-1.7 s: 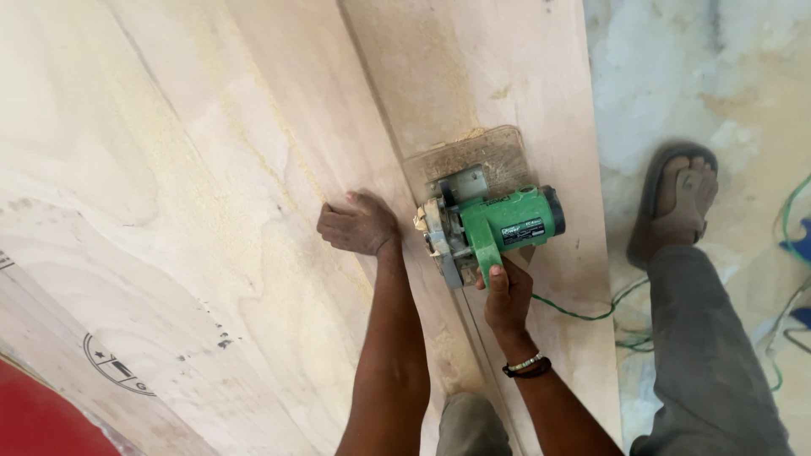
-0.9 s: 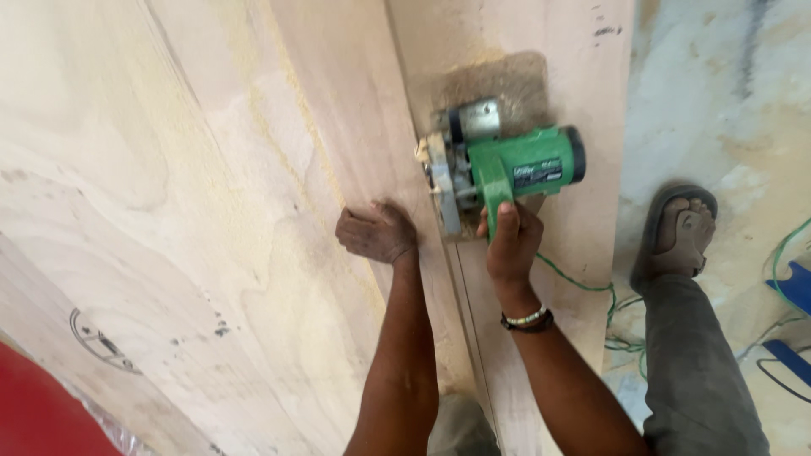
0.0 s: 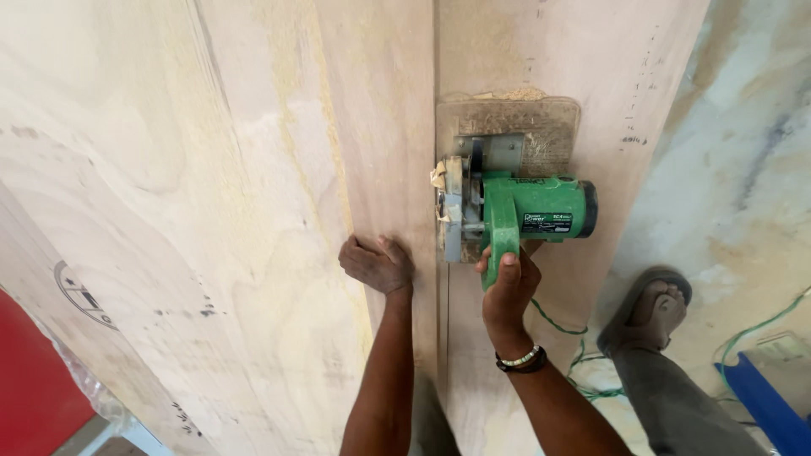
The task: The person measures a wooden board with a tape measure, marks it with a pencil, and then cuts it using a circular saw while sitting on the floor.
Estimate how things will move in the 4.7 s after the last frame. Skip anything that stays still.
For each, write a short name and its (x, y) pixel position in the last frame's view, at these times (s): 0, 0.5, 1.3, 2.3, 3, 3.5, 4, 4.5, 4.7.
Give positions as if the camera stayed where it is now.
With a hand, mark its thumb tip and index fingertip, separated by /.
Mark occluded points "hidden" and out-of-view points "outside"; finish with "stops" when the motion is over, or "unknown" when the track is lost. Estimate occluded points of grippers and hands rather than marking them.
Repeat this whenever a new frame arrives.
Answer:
green circular saw: (513, 200) (515, 174) (518, 166) (527, 84) outside outside outside outside outside
left hand: (381, 235)/(355, 236) (383, 231)/(355, 234) outside/(317, 12) outside/(317, 15) outside/(320, 21) outside/(321, 17) outside/(322, 19) (352, 2)/(322, 19) (352, 5)/(323, 17)
right hand: (514, 254)/(486, 256) (517, 227)/(486, 232) (526, 235)/(496, 242) (532, 156)/(498, 169) (554, 35)/(508, 80) outside/(514, 1) outside outside outside

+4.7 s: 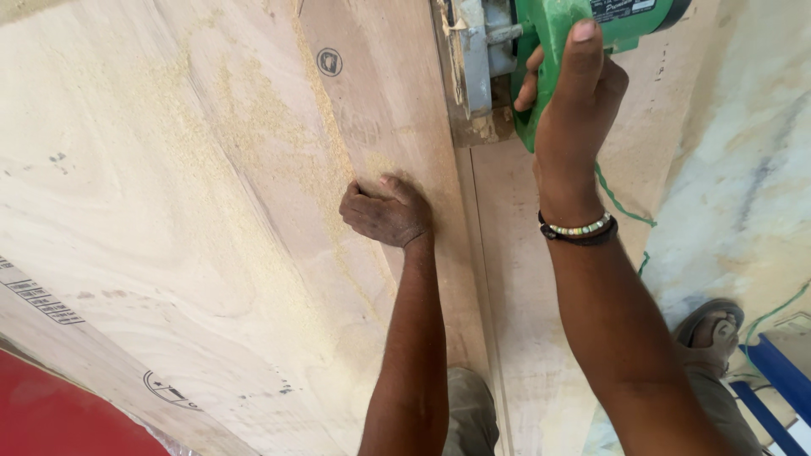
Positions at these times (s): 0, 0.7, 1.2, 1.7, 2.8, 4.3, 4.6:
green circular saw: (551, 38) (514, 4) outside (630, 17) (757, 139) outside outside
left hand: (381, 176)/(355, 182) (381, 175)/(355, 183) (380, 174)/(358, 184) (379, 175)/(355, 186) (377, 162)/(346, 177) (743, 442)/(676, 400) outside
right hand: (594, 32)/(534, 65) outside/(534, 1) outside outside (725, 234)/(714, 222) outside outside

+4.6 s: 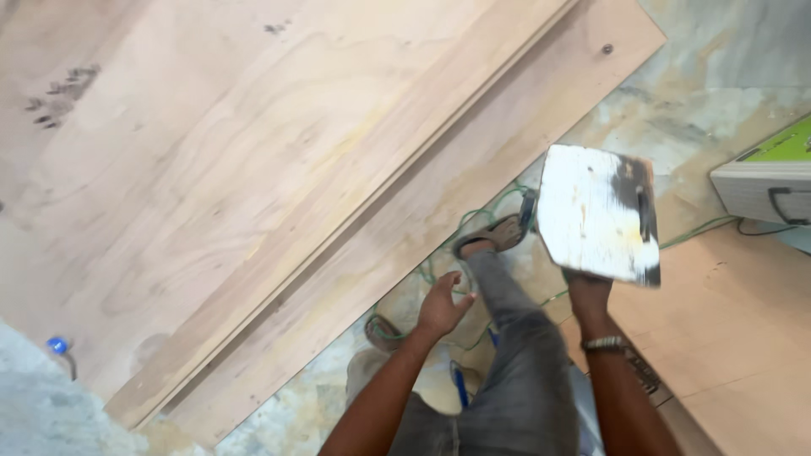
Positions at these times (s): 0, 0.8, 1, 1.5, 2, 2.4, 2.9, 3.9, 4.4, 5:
green circular saw: (593, 215) (546, 256) (610, 235) (694, 214) (574, 280) (365, 325) (310, 351) outside outside outside
green power cord: (475, 222) (475, 222) (475, 222) (593, 314) (486, 409) (399, 434) (421, 445) outside (327, 454) (225, 375)
left hand: (473, 298)/(454, 273) (508, 340)/(471, 307) (577, 272)/(546, 239) (518, 344)/(504, 361) outside outside outside outside outside outside
right hand: (569, 265)/(583, 250) (555, 334)/(553, 307) (621, 283)/(621, 271) (714, 251)/(721, 247) (593, 308)/(594, 313) (374, 342)/(374, 346) (300, 373)/(298, 373) outside outside outside

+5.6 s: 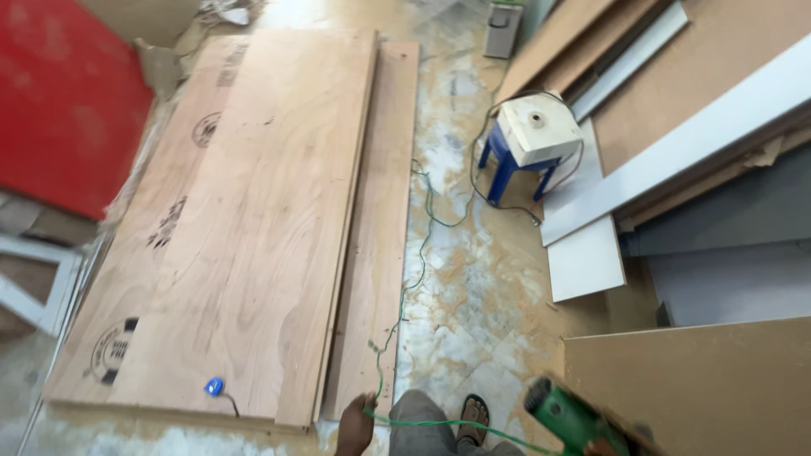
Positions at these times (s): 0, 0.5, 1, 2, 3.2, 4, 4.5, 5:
green circular saw: (577, 421) outside outside outside stops
green power cord: (383, 367) outside outside outside (420, 434) (427, 424) (412, 443) (432, 400)
large plywood sheet: (266, 209) (266, 209) (266, 209) (266, 209) (266, 209) (266, 209) (266, 209) (251, 410)
left hand: (374, 389)/(375, 402) outside outside outside outside outside outside (284, 436)/(296, 446)
right hand: (576, 397)/(575, 403) outside outside outside outside outside outside (310, 406)/(317, 409)

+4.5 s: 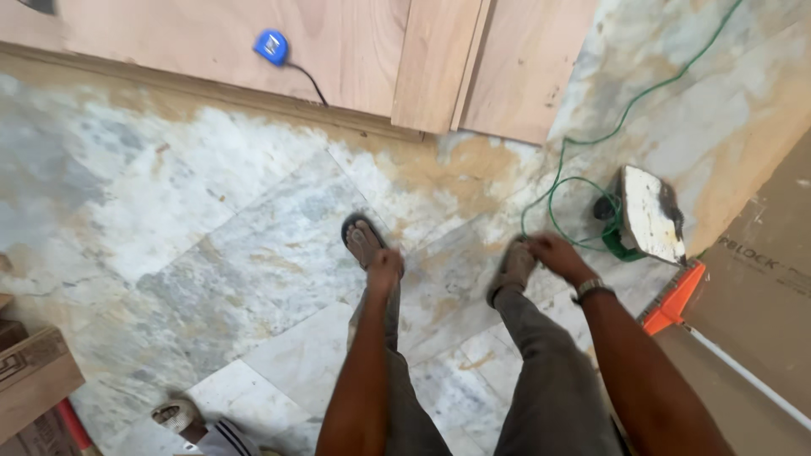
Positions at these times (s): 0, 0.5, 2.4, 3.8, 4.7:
green power cord: (564, 165) outside stops
large plywood sheet: (241, 38) (373, 95) outside stops
left hand: (400, 247)/(401, 254) (413, 135)/(417, 148) (397, 219)/(377, 213) unknown
right hand: (529, 245)/(532, 247) (460, 98)/(463, 105) (589, 234)/(588, 231) unknown

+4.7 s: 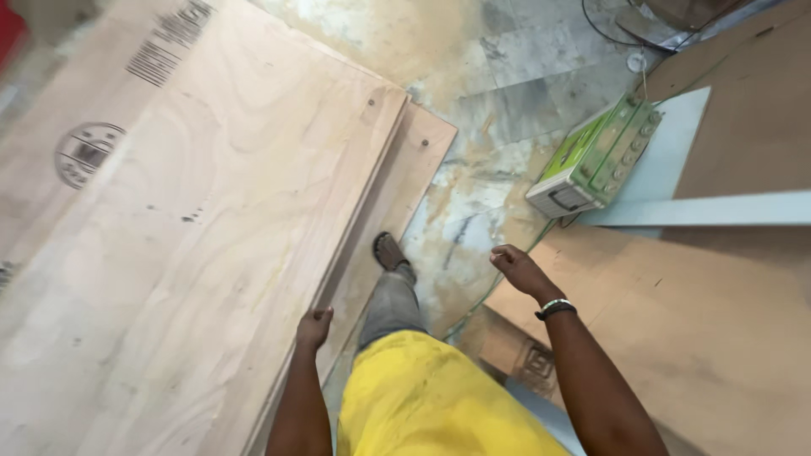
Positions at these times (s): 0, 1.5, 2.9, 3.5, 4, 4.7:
narrow plywood strip: (304, 266) (364, 248) (351, 311) stops
large plywood sheet: (203, 228) (338, 189) (311, 207) stops
left hand: (335, 301)/(325, 306) (351, 181)/(352, 192) (401, 226)/(413, 242) (375, 280)/(383, 281) (368, 340)/(377, 338) outside

